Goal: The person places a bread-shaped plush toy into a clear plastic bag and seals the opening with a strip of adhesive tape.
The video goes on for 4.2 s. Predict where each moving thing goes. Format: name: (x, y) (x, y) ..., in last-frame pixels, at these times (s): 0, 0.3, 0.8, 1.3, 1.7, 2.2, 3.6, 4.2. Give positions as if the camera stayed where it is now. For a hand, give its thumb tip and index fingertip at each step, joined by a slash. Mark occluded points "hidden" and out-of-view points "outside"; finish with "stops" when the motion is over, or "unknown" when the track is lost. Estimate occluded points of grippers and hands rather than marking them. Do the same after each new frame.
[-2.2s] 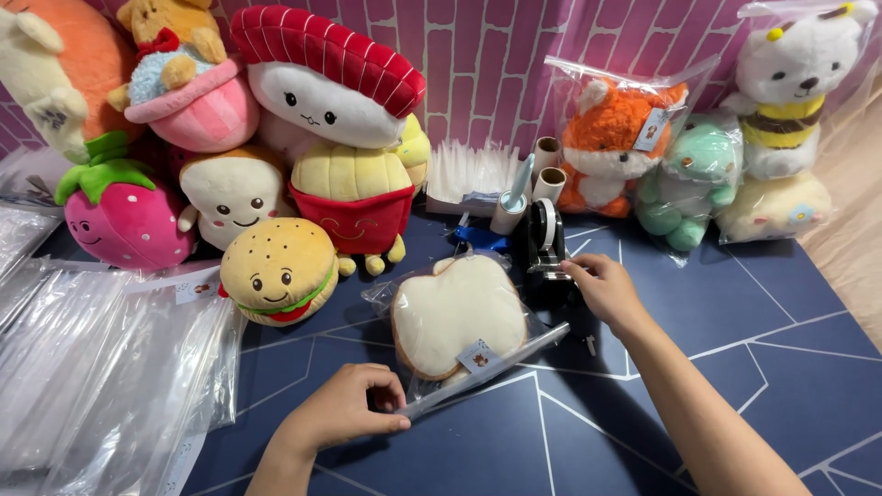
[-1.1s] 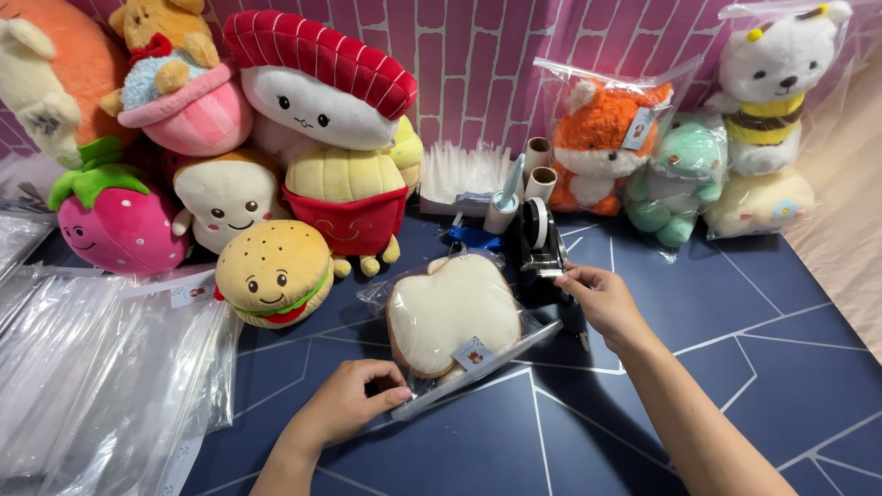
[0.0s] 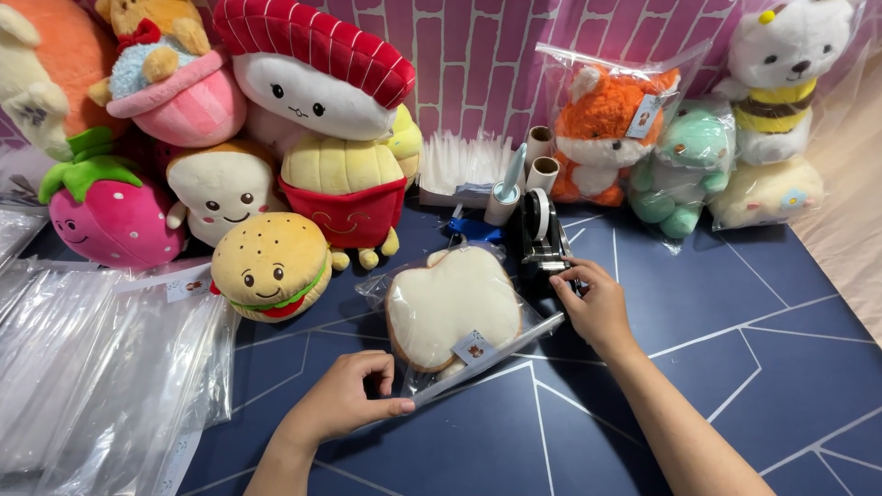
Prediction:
bread plush toy in clear plastic bag: (453, 311) (453, 311) (453, 312) (450, 310) (450, 309) (450, 308) (451, 294) (450, 292)
strip of clear adhesive tape: (555, 271) (556, 271) (559, 279) (469, 366) (434, 372) (434, 370) hidden hidden
left hand: (414, 407)/(376, 396) (414, 408)/(376, 397) (416, 413)/(378, 396) (406, 396)/(393, 401) (401, 386)/(389, 394) (402, 387)/(392, 394) (391, 367)/(383, 375) (372, 346)/(380, 347)
right hand: (554, 279)/(555, 285) (554, 280)/(556, 285) (566, 285)/(568, 286) (484, 362)/(485, 369) (443, 368)/(443, 378) (445, 367)/(440, 371) (431, 327)/(460, 328) (476, 290)/(499, 302)

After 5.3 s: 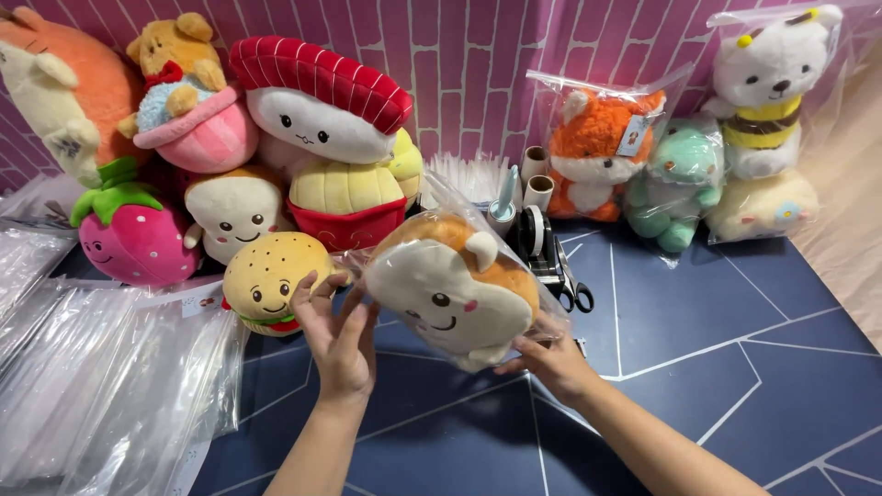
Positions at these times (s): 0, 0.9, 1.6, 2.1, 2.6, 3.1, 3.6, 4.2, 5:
bread plush toy in clear plastic bag: (452, 291) (439, 338) (469, 320) (493, 316) (435, 312) (490, 263) (487, 241) (562, 253) (760, 234)
left hand: (376, 306)/(335, 274) (406, 351)/(379, 299) (391, 294)/(415, 263) (387, 254)/(430, 258) (311, 230)/(357, 226) (415, 268)/(397, 216) (438, 262)/(437, 237) (448, 290)/(438, 249) (365, 328)/(374, 333)
right hand: (512, 344)/(506, 314) (526, 290)/(517, 262) (565, 242)/(554, 258) (618, 235)/(597, 257) (475, 362)/(478, 278) (531, 293)/(529, 251) (538, 286)/(540, 234) (592, 295)/(617, 248) (781, 266)/(800, 240)

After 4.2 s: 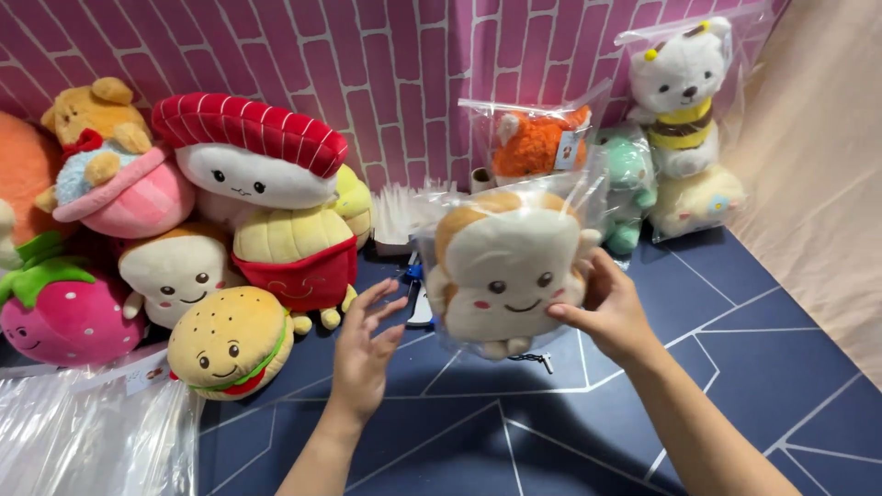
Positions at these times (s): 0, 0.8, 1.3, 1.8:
bread plush toy in clear plastic bag: (511, 271) (698, 225) (688, 238) (686, 233)
left hand: (400, 327)/(388, 285) (329, 374)/(339, 377) stops
right hand: (546, 310)/(563, 260) (721, 253)/(734, 225) (720, 264)/(741, 258) (668, 293)/(705, 257)

